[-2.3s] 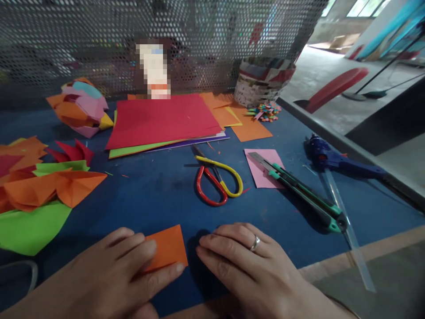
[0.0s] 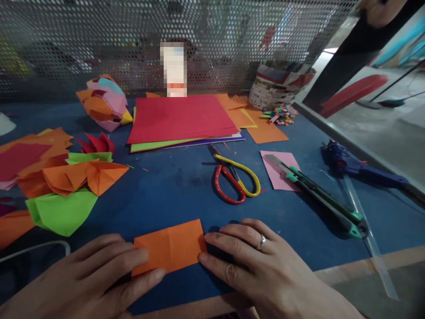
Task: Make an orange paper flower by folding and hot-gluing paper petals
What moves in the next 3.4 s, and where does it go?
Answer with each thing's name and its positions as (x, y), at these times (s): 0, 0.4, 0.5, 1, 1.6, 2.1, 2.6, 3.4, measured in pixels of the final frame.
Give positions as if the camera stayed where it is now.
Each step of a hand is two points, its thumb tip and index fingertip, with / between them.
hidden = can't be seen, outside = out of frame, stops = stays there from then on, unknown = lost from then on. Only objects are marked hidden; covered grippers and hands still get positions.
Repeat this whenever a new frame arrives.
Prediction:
creased orange paper square: (169, 248) (171, 245) (171, 244) (165, 256) (157, 261) (107, 233) (103, 234) (101, 214)
right hand: (230, 283)/(201, 260) (225, 282)/(203, 258) (226, 284)/(203, 258) (202, 269)/(191, 235) (166, 242)/(168, 239) (142, 208)/(129, 211) (148, 216)/(107, 211) (139, 213)/(122, 214)

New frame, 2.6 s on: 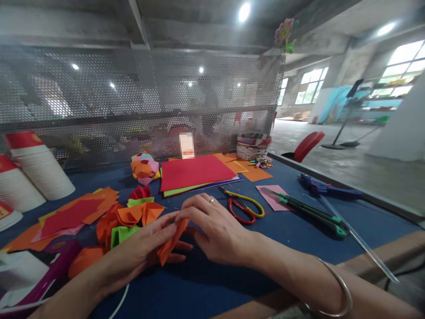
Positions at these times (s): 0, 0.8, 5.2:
creased orange paper square: (170, 241) (168, 228) (202, 256)
left hand: (178, 225)/(188, 215) (170, 218)/(177, 213) unknown
right hand: (196, 227)/(176, 221) (192, 224)/(181, 226) (213, 281)/(212, 244)

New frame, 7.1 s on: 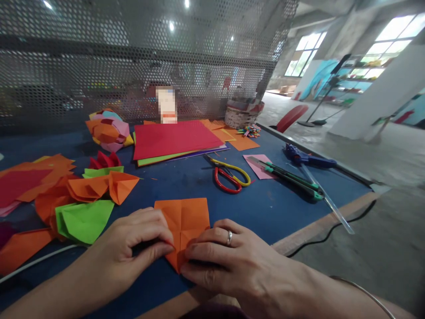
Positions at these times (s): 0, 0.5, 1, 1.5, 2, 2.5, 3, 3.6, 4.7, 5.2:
left hand: (169, 241)/(169, 254) (178, 238)/(171, 250) (181, 238)/(171, 250) (181, 238)/(173, 246) (177, 238)/(173, 244) (178, 235)/(158, 240) (177, 235)/(156, 241) (177, 236)/(158, 240) (160, 225)/(150, 216) (159, 233)/(151, 228)
right hand: (207, 287)/(180, 275) (207, 293)/(179, 275) (207, 298)/(179, 273) (208, 291)/(180, 272) (202, 297)/(170, 269) (196, 298)/(172, 273) (195, 302)/(172, 272) stops

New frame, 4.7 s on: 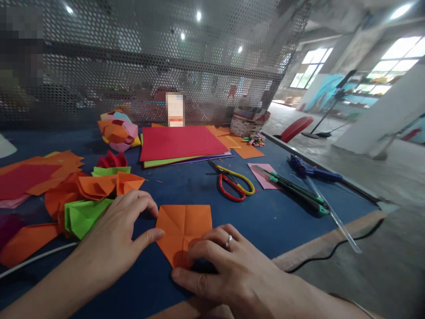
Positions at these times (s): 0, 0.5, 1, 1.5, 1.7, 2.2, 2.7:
left hand: (163, 228)/(154, 218) (163, 236)/(156, 230) (164, 239)/(164, 227) (153, 224)/(162, 221) (147, 236)/(169, 237) (146, 275)/(173, 280) (147, 271)/(178, 274)
right hand: (196, 313)/(174, 280) (196, 314)/(175, 281) (199, 303)/(175, 279) (197, 305)/(175, 278) (199, 306)/(175, 280) (198, 308)/(176, 285) (202, 298)/(178, 285)

